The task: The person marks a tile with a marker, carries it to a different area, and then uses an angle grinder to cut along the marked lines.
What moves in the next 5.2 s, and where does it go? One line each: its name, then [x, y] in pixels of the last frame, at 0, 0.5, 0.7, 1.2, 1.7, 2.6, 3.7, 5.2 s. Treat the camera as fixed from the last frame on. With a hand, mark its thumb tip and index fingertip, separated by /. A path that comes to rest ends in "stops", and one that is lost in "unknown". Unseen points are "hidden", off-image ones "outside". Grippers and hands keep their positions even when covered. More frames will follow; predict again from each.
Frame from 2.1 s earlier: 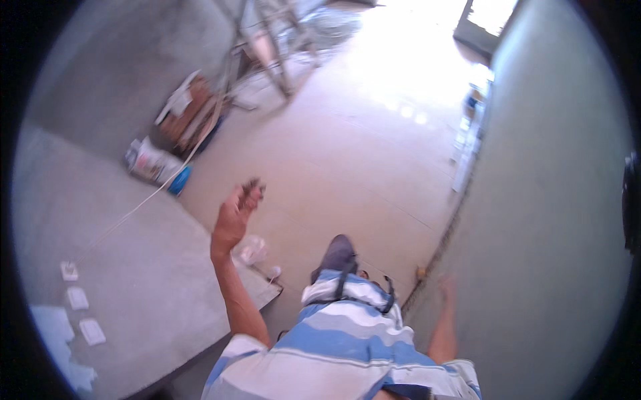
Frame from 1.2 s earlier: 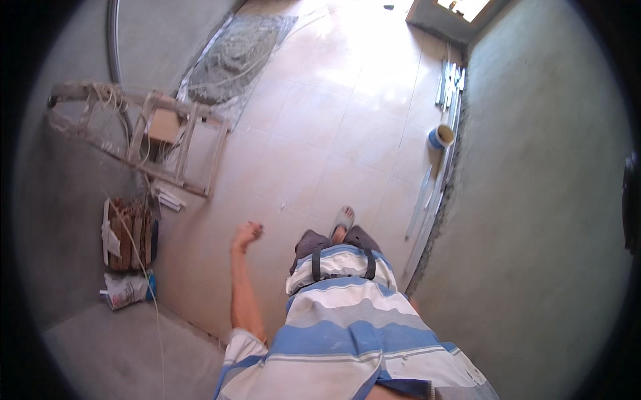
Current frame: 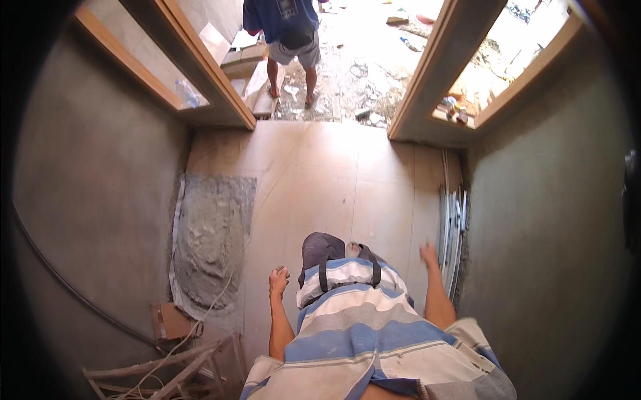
blue and grey cloth rag: hidden [405, 41] [405, 41] [405, 41] [405, 41] [405, 41] [383, 39] [401, 45]
left hand: [286, 268]/[283, 267] [266, 176]/[266, 181] [264, 120]/[263, 123] [321, 40]/[319, 45] [356, 7]/[355, 12] [385, 8]/[382, 10] [406, 19]/[405, 21] [419, 20]/[416, 23]
right hand: [419, 246]/[426, 242] [385, 168]/[393, 163] [377, 214]/[384, 222] [379, 42]/[384, 44] [399, 68]/[407, 74] [402, 42]/[408, 44] [407, 16]/[407, 17] [419, 18]/[418, 24]

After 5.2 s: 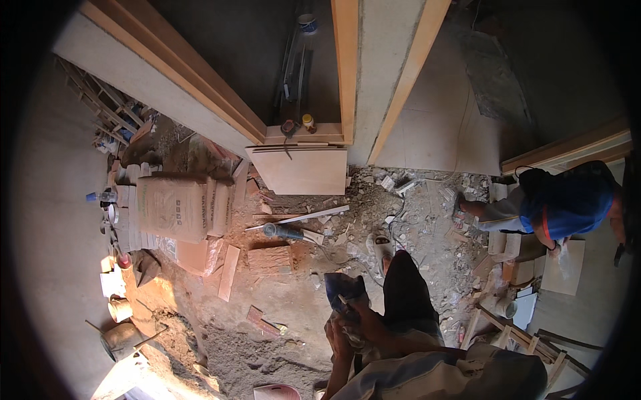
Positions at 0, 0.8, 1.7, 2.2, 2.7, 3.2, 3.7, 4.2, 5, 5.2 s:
blue and grey cloth rag: [347, 305] [457, 178] [484, 63] [408, 6] outside outside outside outside stops
black marker with white cap: hidden [522, 118] outside outside outside outside outside outside stops
left hand: [341, 316]/[346, 312] [511, 123]/[501, 128] [485, 12]/[486, 12] outside outside outside outside outside stops
right hand: [344, 320]/[346, 306] [517, 130]/[521, 121] [496, 3]/[496, 5] outside outside outside outside outside stops

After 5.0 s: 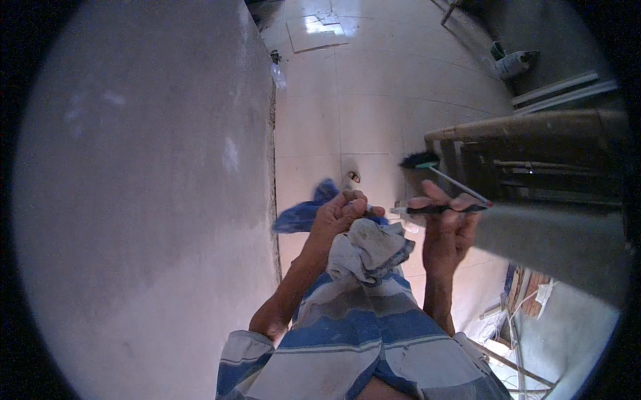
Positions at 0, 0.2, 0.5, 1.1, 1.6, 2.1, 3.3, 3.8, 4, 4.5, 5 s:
blue and grey cloth rag: [359, 243] [375, 214] [378, 132] [420, 43] [361, 10] [371, 32] [373, 105] [367, 104] [367, 103] [352, 104] [352, 104]
black marker with white cap: [433, 209] [412, 163] [408, 97] [455, 31] [391, 30] [372, 8] [337, 50] [329, 56] [331, 58] [340, 72] [339, 79]
left hand: [358, 194]/[363, 196] [368, 168]/[368, 171] [370, 100]/[372, 108] [410, 30]/[417, 43] [342, 10]/[353, 15] [364, 33]/[366, 43] [374, 101]/[369, 108] [367, 100]/[363, 108] [365, 102]/[362, 108] [330, 92]/[330, 95] [329, 91]/[329, 95]
right hand: [452, 208]/[450, 196] [431, 154]/[430, 148] [418, 91]/[419, 89] [460, 22]/[470, 24] [387, 28]/[384, 30] [361, 9]/[359, 13] [335, 53]/[332, 51] [328, 58]/[326, 58] [329, 59]/[327, 57] [341, 74]/[337, 74] [340, 82]/[337, 82]

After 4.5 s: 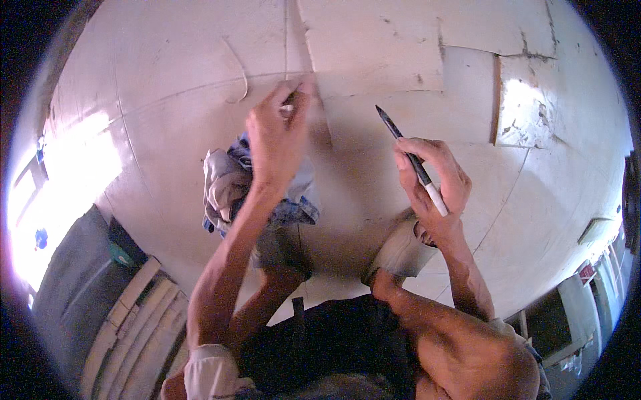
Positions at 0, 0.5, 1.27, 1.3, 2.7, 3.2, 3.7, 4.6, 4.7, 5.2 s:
black marker with white cap: [413, 160] [372, 144] [365, 131] [365, 130] [388, 127] [436, 123] [476, 124] [480, 133] [494, 128] [483, 130]
left hand: [308, 88]/[302, 87] [315, 82]/[309, 79] [315, 75]/[307, 80] [315, 75]/[307, 80] [318, 82]/[308, 85] [317, 83]/[303, 86] [313, 84]/[298, 83] [425, 83]/[418, 76] [425, 78]/[418, 70] [464, 71]/[438, 75]
right hand: [400, 159]/[404, 143] [361, 143]/[362, 128] [352, 125]/[352, 114] [352, 125]/[351, 113] [374, 123]/[374, 113] [420, 115]/[424, 109] [468, 114]/[466, 111] [479, 134]/[484, 116] [492, 130]/[496, 111] [471, 134]/[481, 115]

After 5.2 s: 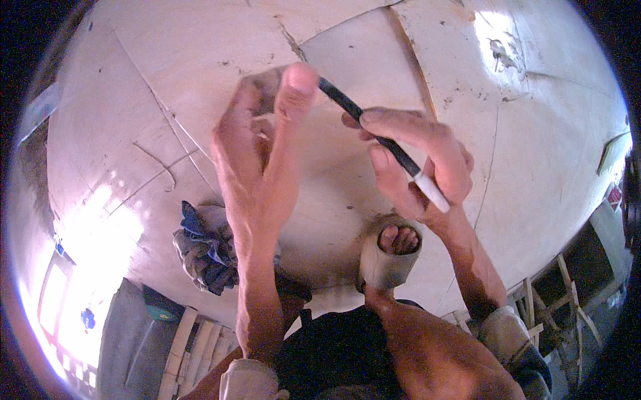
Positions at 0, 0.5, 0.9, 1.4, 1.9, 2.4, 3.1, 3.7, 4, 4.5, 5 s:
black marker with white cap: [381, 138] [388, 134] [361, 90] [416, 113] [432, 124] [427, 115] [354, 93] [360, 77] [366, 88] [411, 139] [367, 72]
left hand: [310, 78]/[300, 92] [215, 87]/[246, 94] [282, 106]/[268, 78] [282, 83]/[309, 42] [283, 79]/[304, 41] [331, 167]/[332, 141] [242, 259]/[253, 237] [245, 255]/[255, 239] [245, 257]/[254, 238] [246, 255]/[247, 243] [252, 248]/[250, 237]
right hand: [367, 149]/[365, 121] [374, 140]/[374, 113] [351, 94]/[351, 73] [409, 118]/[409, 93] [420, 124]/[415, 107] [435, 115]/[419, 99] [344, 91]/[339, 70] [349, 72]/[336, 58] [356, 83]/[342, 71] [395, 135]/[395, 120] [349, 73]/[350, 61]

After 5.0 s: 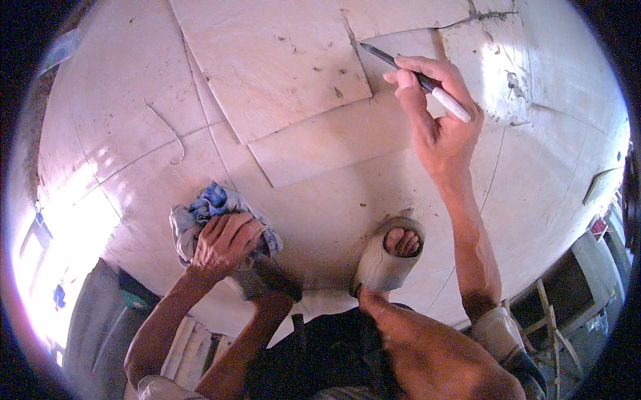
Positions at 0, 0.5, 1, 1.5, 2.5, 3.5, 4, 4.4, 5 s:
black marker with white cap: [418, 79] [417, 73] [480, 66] [451, 96] [444, 81] [445, 109] [446, 137] [447, 169] [449, 256]
left hand: [255, 237]/[256, 224] [256, 234]/[258, 221] [256, 232]/[258, 220] [257, 232]/[258, 220] [257, 231]/[259, 220] [255, 228]/[256, 217] [253, 227]/[255, 216] [253, 227]/[254, 215] [295, 225]/[295, 211]
right hand: [402, 76]/[405, 67] [404, 70]/[405, 56] [468, 60]/[468, 49] [445, 99]/[443, 80] [436, 88]/[434, 65] [437, 110]/[436, 90] [440, 141]/[440, 122] [441, 173]/[443, 158] [450, 279]/[426, 252]

